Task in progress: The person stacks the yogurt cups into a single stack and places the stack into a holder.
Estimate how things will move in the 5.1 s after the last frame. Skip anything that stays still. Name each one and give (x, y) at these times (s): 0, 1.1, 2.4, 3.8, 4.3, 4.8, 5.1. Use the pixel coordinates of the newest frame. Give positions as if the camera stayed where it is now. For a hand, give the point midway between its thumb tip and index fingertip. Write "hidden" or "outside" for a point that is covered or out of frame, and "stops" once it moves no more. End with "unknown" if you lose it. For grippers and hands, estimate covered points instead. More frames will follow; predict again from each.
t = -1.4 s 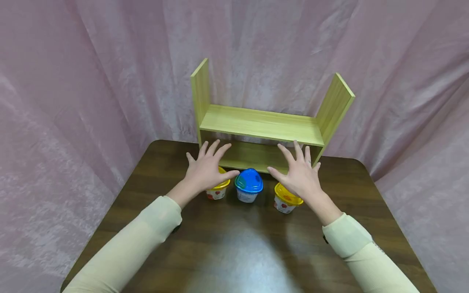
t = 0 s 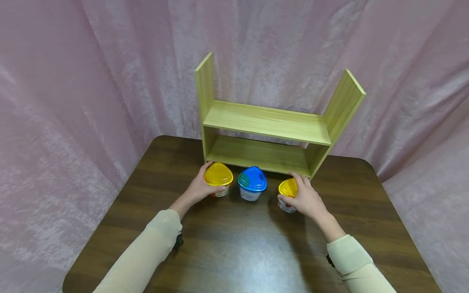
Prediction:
yellow-lidded strawberry yogurt cup: (289, 195) (289, 195) (269, 164) (219, 162) stops
right hand: (281, 184) (284, 188) (262, 155) (209, 154) (206, 156) (207, 154) (216, 145)

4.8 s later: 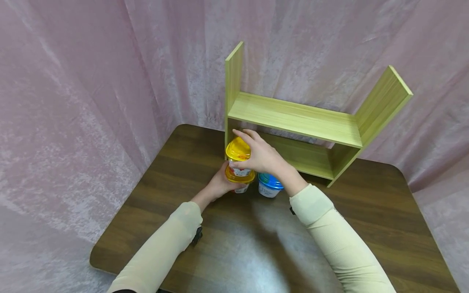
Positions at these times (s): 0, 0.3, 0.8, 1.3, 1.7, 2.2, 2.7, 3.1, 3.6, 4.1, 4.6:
blue-lidded yogurt cup: (270, 183) (270, 183) (270, 183) (270, 180) (270, 181) (272, 181) (280, 173) (287, 164) (286, 152) (284, 137) (272, 124)
right hand: (230, 147) (241, 139) (268, 154) (262, 173) (263, 175) (265, 175) (274, 166) (282, 156) (281, 143) (279, 127) (266, 115)

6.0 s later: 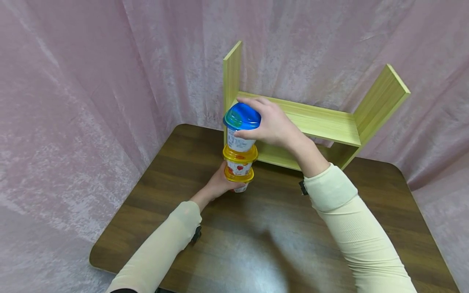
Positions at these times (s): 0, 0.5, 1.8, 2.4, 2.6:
right hand: (233, 116) (233, 119) (273, 108) (304, 125) (313, 130)

